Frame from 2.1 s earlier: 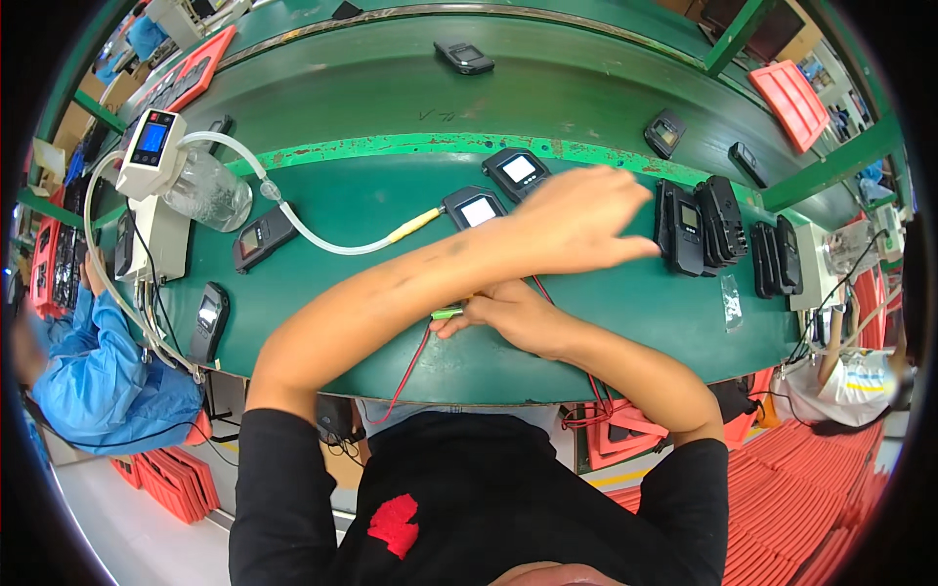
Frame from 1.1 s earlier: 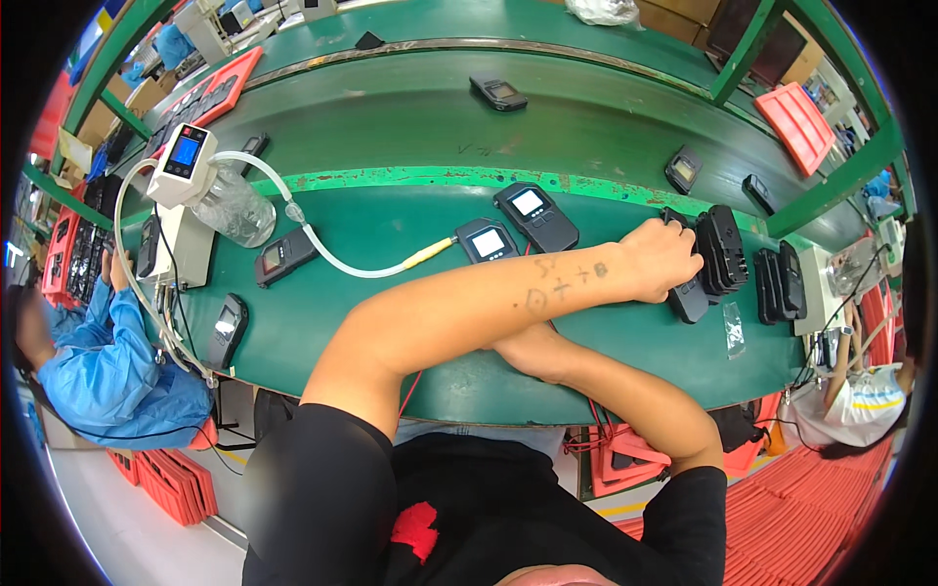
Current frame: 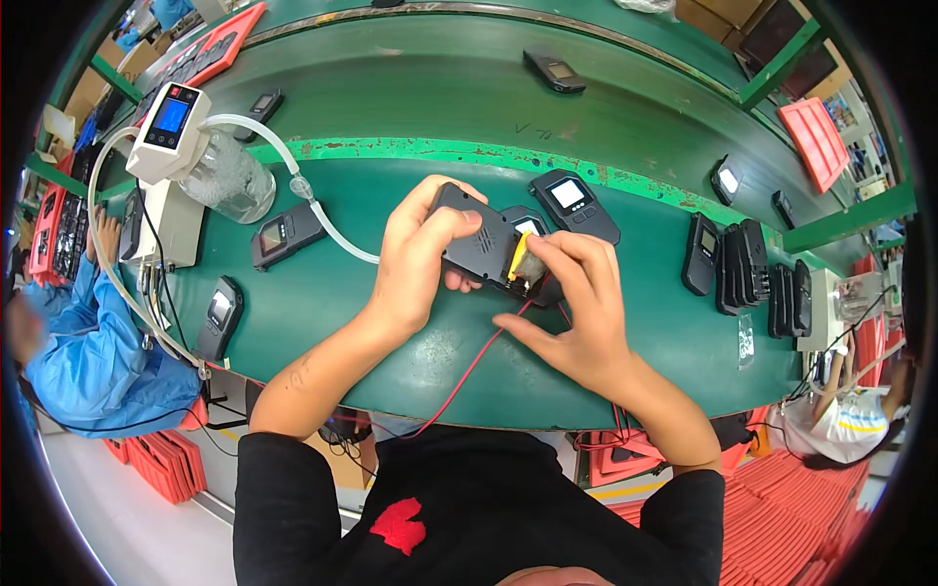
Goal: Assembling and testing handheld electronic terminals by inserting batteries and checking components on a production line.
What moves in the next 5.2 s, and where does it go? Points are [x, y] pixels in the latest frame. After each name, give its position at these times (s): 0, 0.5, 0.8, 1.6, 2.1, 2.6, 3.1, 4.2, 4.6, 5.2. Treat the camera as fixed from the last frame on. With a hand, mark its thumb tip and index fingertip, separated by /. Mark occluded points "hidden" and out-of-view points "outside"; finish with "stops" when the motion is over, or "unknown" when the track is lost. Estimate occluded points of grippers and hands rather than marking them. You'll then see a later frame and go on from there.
black handheld terminal: [487, 245] [495, 249] [528, 262] [471, 359] [472, 370] [478, 346] [491, 331] stops
black handheld terminal: [526, 227] [526, 227] [526, 227] [526, 227] [540, 244] [538, 237] [537, 242] [530, 251] stops
black handheld terminal: [576, 207] [576, 207] [576, 207] [576, 207] [576, 207] [576, 207] [577, 196] [568, 225] [564, 231] [543, 257]
clear tube with yellow nozzle: [344, 245] [344, 245] [344, 245] [343, 241] [353, 222] [358, 195] [355, 223] [351, 223] [342, 237] [367, 252]
left hand: [468, 219]/[481, 207] [476, 212]/[489, 216] [465, 195]/[490, 220] [476, 233]/[472, 222] [486, 218]/[482, 208] [480, 210]/[479, 194] [484, 218]/[483, 201] [481, 218]/[484, 197] [479, 226]/[491, 204] [517, 226]/[517, 224]
right hand: [518, 298]/[535, 246] [526, 301]/[534, 244] [534, 295]/[541, 241] [482, 384]/[471, 350] [487, 394]/[483, 361] [497, 363]/[495, 327] [554, 257]/[564, 229] [587, 208]/[555, 213] [580, 217]/[558, 228] [556, 257]/[556, 238]

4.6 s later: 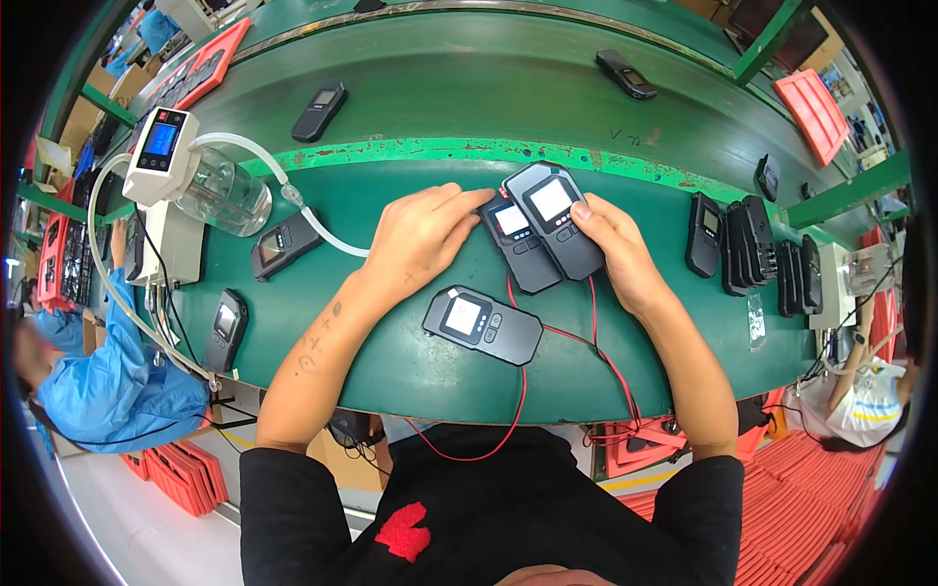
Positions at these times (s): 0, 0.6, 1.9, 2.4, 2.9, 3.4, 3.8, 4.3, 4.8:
black handheld terminal: [557, 220] [532, 247] [500, 96] stops
black handheld terminal: [319, 111] [319, 111] [319, 111] [371, 94] [444, 127] [517, 214] [514, 208] [530, 226] [593, 180]
clear tube with yellow nozzle: [336, 242] [357, 255] [357, 255] [357, 255] [357, 255] [357, 255] [357, 255] [357, 255] [333, 243]
grey battery plug with red wire: hidden hidden [526, 288] [498, 313] [559, 244] [540, 233] [544, 238] hidden hidden
left hand: [474, 222]/[483, 199] [507, 218]/[509, 216] [454, 162]/[455, 151] [384, 97]/[360, 83] [444, 131]/[420, 96] [504, 254]/[494, 173] [509, 250]/[491, 174] [519, 264]/[504, 195] [456, 225]/[460, 210]
right hand: [574, 204]/[553, 217] [549, 247]/[549, 228] [591, 204]/[564, 211] [511, 325]/[505, 292] [559, 277]/[549, 233] [546, 262]/[546, 220] [529, 279]/[546, 219] [544, 264]/[554, 227] [605, 192]/[604, 187]

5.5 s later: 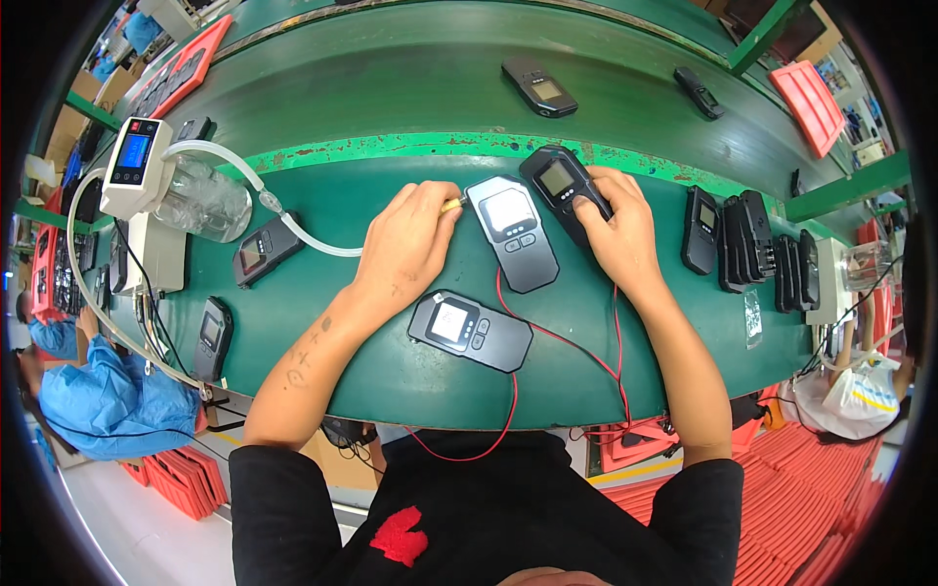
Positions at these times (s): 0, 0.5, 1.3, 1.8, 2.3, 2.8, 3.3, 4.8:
black handheld terminal: [566, 192] [565, 193] [566, 194] [564, 193] [563, 193] [562, 193] [583, 175] [667, 238]
clear tube with yellow nozzle: [322, 248] [319, 244] [324, 243] [326, 245] [326, 244] [326, 245] [324, 248] [339, 261]
left hand: [456, 213]/[453, 199] [458, 214]/[463, 189] [460, 217]/[473, 187] [459, 218]/[472, 189] [460, 217]/[473, 189] [460, 219]/[473, 189] [460, 219]/[470, 194] [657, 199]/[632, 160]

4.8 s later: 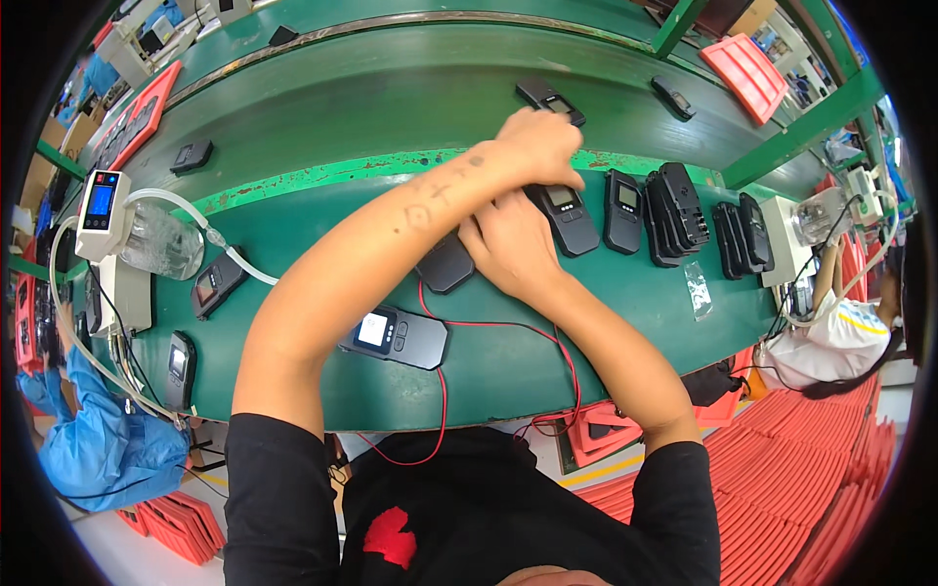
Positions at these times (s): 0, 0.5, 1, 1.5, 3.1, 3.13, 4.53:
black handheld terminal: [623, 211] [621, 224] [383, 261] [349, 299] [485, 181] stops
clear tube with yellow nozzle: [255, 272] [255, 272] [255, 272] [255, 272] [258, 274] [257, 276] [237, 345]
grey battery plug with red wire: hidden hidden [434, 268] [399, 303] hidden hidden hidden
left hand: [575, 188]/[548, 156] [608, 256]/[634, 192] [454, 303]/[424, 244] [390, 302]/[392, 329] [376, 245]/[369, 222] [376, 246]/[371, 224] [340, 317]/[336, 291]
right hand: [466, 216]/[468, 192] [463, 225]/[461, 193] [441, 277]/[422, 245] [408, 365]/[385, 286] [504, 197]/[512, 186] [501, 199]/[510, 187] [411, 354]/[395, 312]

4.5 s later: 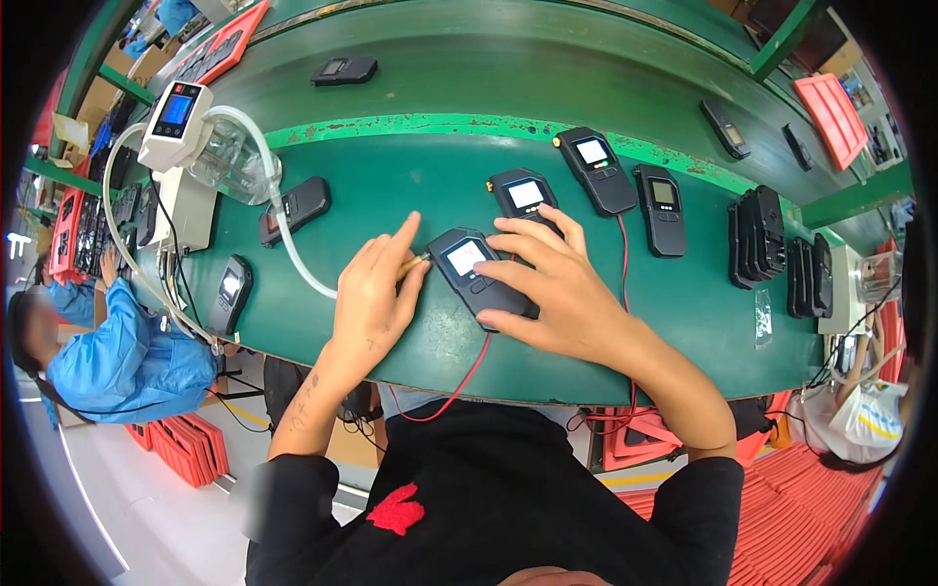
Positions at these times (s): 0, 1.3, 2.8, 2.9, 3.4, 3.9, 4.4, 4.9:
black handheld terminal: [523, 198] [528, 212] [558, 58] stops
black handheld terminal: [344, 70] [344, 70] [450, 88] [455, 140] [499, 179] [549, 181] [551, 193] [543, 191]
clear tube with yellow nozzle: [308, 275] [315, 246] stops
yellow battery plug with red wire: hidden hidden [547, 200] [547, 202] [550, 219] hidden hidden hidden
left hand: [421, 268]/[423, 240] [484, 174]/[492, 179] [467, 116]/[439, 69] [481, 158]/[457, 106] [526, 224]/[514, 155] [502, 189]/[509, 171] [452, 165]/[480, 168] [532, 204]/[566, 199]
right hand: [491, 318]/[484, 273] [527, 232]/[529, 213] [548, 211]/[549, 184] [552, 209]/[554, 182] [543, 238]/[541, 195] [569, 214]/[562, 186] [572, 212]/[574, 181] [562, 213]/[566, 188]

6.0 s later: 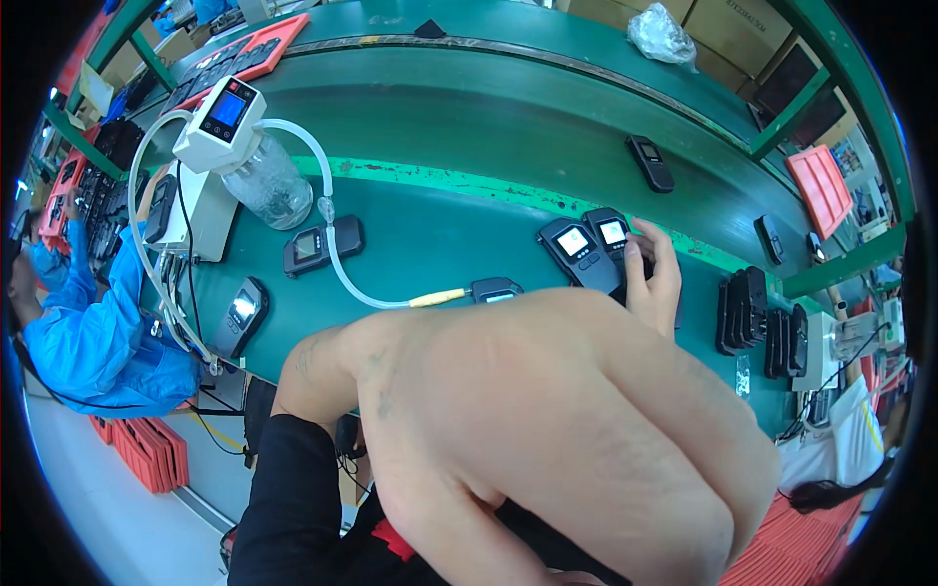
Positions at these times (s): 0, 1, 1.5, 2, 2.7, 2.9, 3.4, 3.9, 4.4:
black handheld terminal: [497, 292] [497, 292] [497, 292] [497, 292] [497, 292] [497, 292] [497, 292] [562, 308] [595, 290]
black handheld terminal: [579, 256] [539, 296] [574, 278] [554, 295] [565, 287] [563, 286] [558, 288] [565, 281] [565, 281]
clear tube with yellow nozzle: [361, 296] [343, 251] [379, 253] [391, 246] [412, 248] [410, 249] [404, 251] [419, 265] [419, 265]
left hand: [605, 570]/[616, 562] [458, 306]/[462, 291] [488, 292]/[484, 279] [491, 280]/[502, 265] [509, 275]/[520, 251] [509, 275]/[518, 250] [514, 280]/[524, 245] [518, 390]/[536, 285] [534, 371]/[551, 267]
right hand: [622, 251]/[631, 233] [567, 282]/[552, 259] [574, 281]/[574, 261] [559, 299]/[564, 262] [567, 292]/[580, 250] [565, 293]/[577, 251] [560, 301]/[572, 250] [587, 288]/[590, 248] [540, 363]/[527, 337]

